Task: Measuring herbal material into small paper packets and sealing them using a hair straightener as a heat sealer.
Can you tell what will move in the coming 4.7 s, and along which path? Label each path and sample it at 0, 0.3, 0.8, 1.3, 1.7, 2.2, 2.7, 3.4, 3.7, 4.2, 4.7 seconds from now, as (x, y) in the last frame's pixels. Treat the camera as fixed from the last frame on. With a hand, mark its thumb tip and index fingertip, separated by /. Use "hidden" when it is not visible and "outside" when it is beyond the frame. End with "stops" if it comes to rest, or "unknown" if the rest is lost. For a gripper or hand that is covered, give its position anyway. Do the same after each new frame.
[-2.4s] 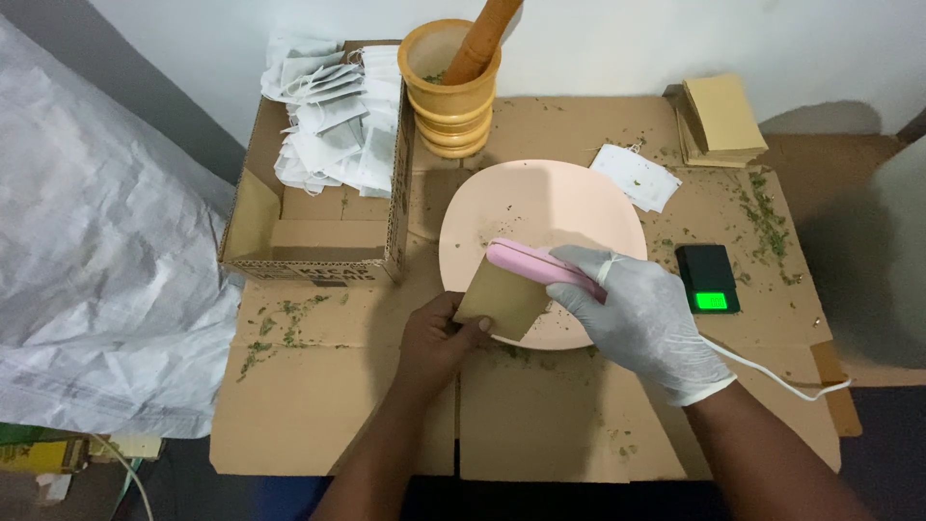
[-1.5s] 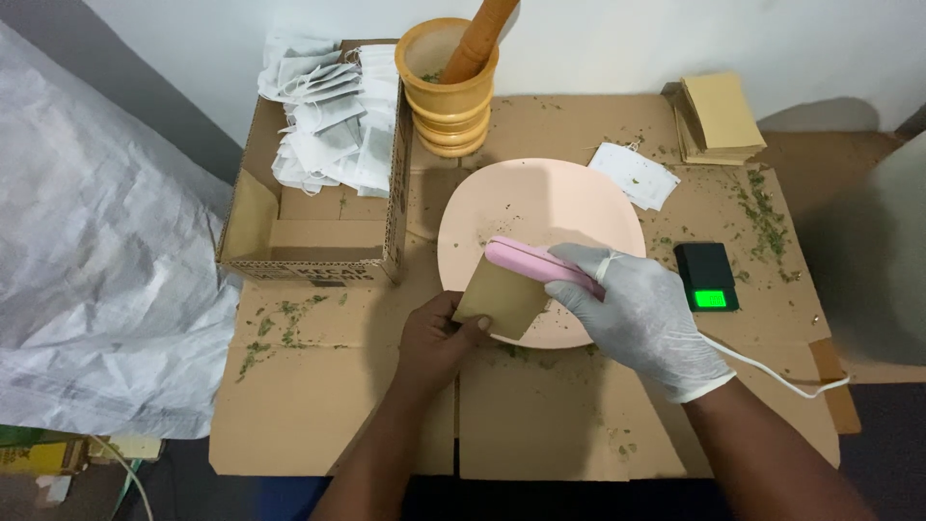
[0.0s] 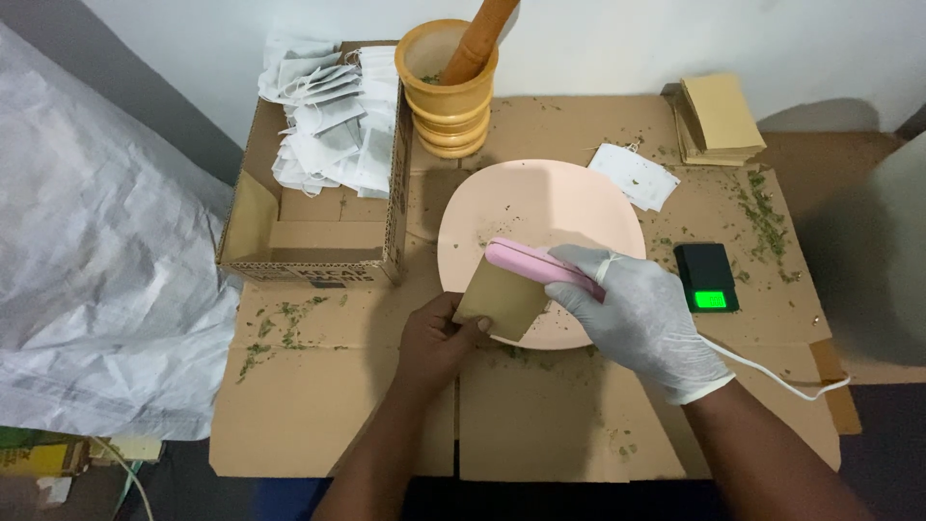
pink hair straightener: (557, 272) (557, 272) (557, 272) (557, 273) (684, 195) (751, 214) stops
brown paper packet: (501, 297) (501, 297) (501, 297) (501, 297) (504, 287) (500, 285) (498, 284) (498, 293) (513, 305) (481, 252) (228, 176)
left hand: (483, 316)/(481, 301) (485, 316)/(484, 307) (483, 318)/(484, 307) (484, 318)/(482, 303) (482, 319)/(480, 305) (482, 318)/(480, 305) (479, 316)/(478, 306) (480, 292)/(474, 271) (503, 284)/(504, 241) (436, 235)/(447, 211) (194, 211)/(176, 193)
right hand: (546, 288)/(556, 252) (546, 288)/(556, 251) (547, 287)/(556, 250) (552, 288)/(557, 252) (676, 215)/(688, 164) (750, 218)/(766, 223) (669, 238)/(666, 209) (508, 298)/(512, 274) (528, 312)/(535, 288) (530, 255)/(536, 197) (466, 265)/(475, 223)

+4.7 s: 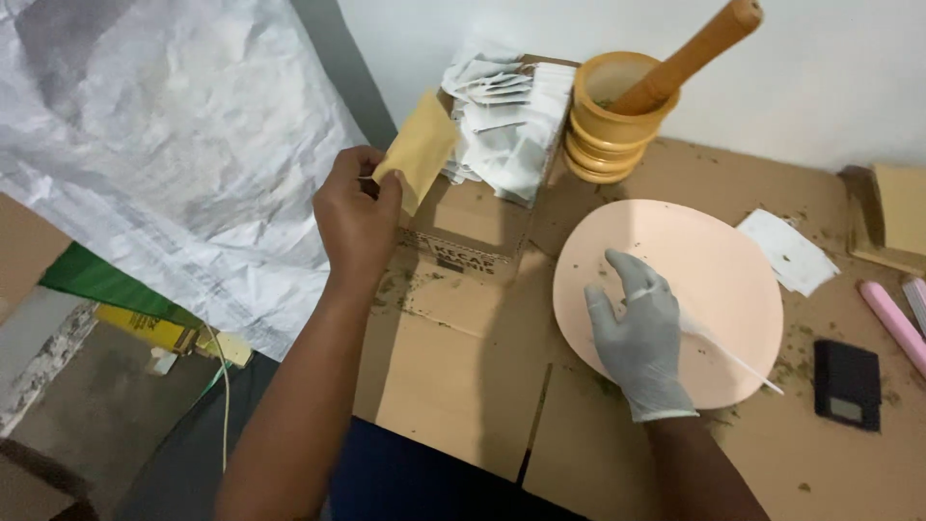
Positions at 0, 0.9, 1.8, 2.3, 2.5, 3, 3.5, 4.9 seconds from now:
brown paper packet: (418, 151) (414, 179) hidden hidden hidden (422, 190) stops
white filled tea bag: hidden hidden hidden hidden hidden hidden (470, 69) (623, 312)
left hand: (388, 174)/(381, 155) (402, 203)/(395, 185) (446, 177)/(431, 182) (445, 174)/(433, 163) (441, 208)/(447, 147) (452, 92)/(467, 74) (456, 58)/(470, 62) (608, 292)/(626, 280)
right hand: (590, 290)/(610, 252) (576, 305)/(592, 264) (592, 300)/(609, 263) (594, 300)/(610, 265) (595, 302)/(612, 262) (595, 299)/(612, 263) (597, 299)/(615, 262) (843, 409)/(883, 377)

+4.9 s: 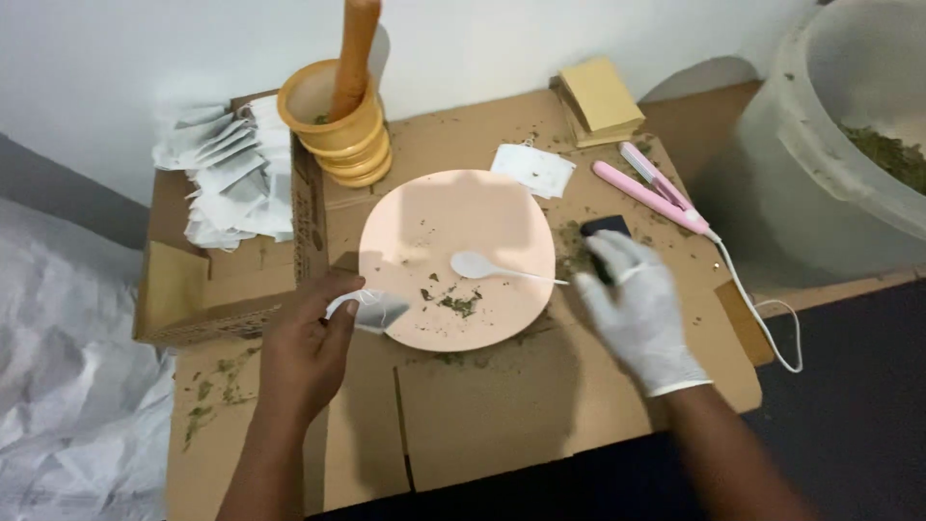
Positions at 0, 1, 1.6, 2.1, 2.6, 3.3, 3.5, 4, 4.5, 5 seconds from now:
white filled tea bag: (372, 310) (403, 264) (436, 267) (460, 287) (465, 280) (456, 273) (457, 291) (457, 288) (456, 291) (459, 282)
left hand: (349, 301)/(358, 283) (387, 264)/(390, 256) (431, 263)/(417, 242) (451, 279)/(437, 249) (442, 279)/(442, 247) (440, 272)/(433, 248) (456, 282)/(438, 254) (462, 287)/(438, 257) (454, 289)/(444, 259) (449, 287)/(449, 262)
right hand: (579, 278)/(587, 240) (631, 274)/(622, 255) (520, 283)/(524, 243) (484, 268)/(475, 244) (480, 270)/(477, 240) (493, 263)/(494, 228) (481, 271)/(482, 246) (475, 281)/(483, 247) (468, 286)/(471, 256) (478, 274)/(478, 250)

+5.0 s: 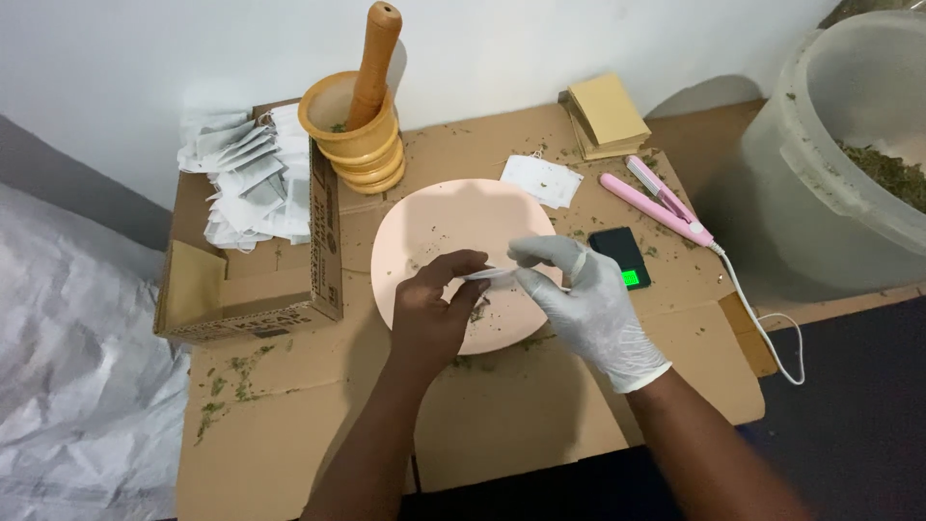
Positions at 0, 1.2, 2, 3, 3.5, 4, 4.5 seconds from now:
white filled tea bag: (493, 278) (497, 285) (491, 291) (520, 292) (541, 286) (618, 235) (621, 241)
left hand: (482, 283)/(484, 258) (489, 286)/(486, 258) (481, 288)/(476, 260) (507, 302)/(507, 269) (535, 309)/(527, 264) (467, 336)/(468, 318) (424, 358)/(423, 343)
right hand: (513, 271)/(514, 249) (510, 282)/(515, 248) (520, 286)/(519, 254) (534, 279)/(530, 260) (563, 274)/(555, 256) (623, 218)/(615, 201) (637, 222)/(626, 228)

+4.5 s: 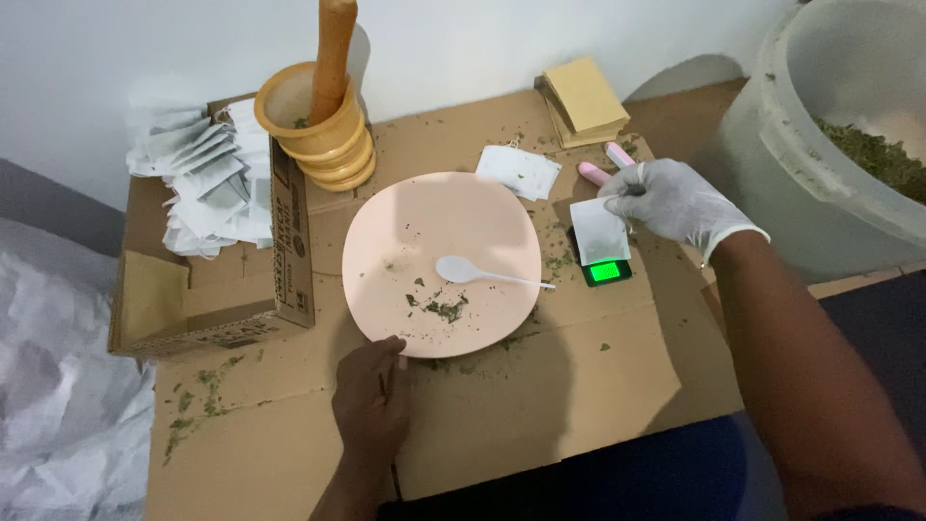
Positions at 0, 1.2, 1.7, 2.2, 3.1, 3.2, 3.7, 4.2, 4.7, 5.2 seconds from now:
white filled tea bag: (599, 230) (594, 228) (594, 228) (594, 228) (594, 228) (594, 228) (596, 233) (566, 220) (410, 267) (407, 265)
left hand: (397, 361)/(396, 346) (389, 360)/(397, 356) (387, 358)/(396, 348) (389, 359)/(388, 343) (390, 356)/(397, 348) (391, 356)/(390, 342) (389, 355)/(389, 339) (397, 352)/(390, 335) (421, 279)/(401, 253) (398, 269)/(393, 264)
right hand: (614, 211)/(603, 217) (661, 219)/(658, 203) (657, 220)/(656, 201) (658, 220)/(654, 202) (633, 197)/(593, 168) (621, 199)/(589, 168) (600, 189)/(575, 194) (591, 192)/(559, 178) (436, 244)/(411, 219) (487, 279)/(489, 248)

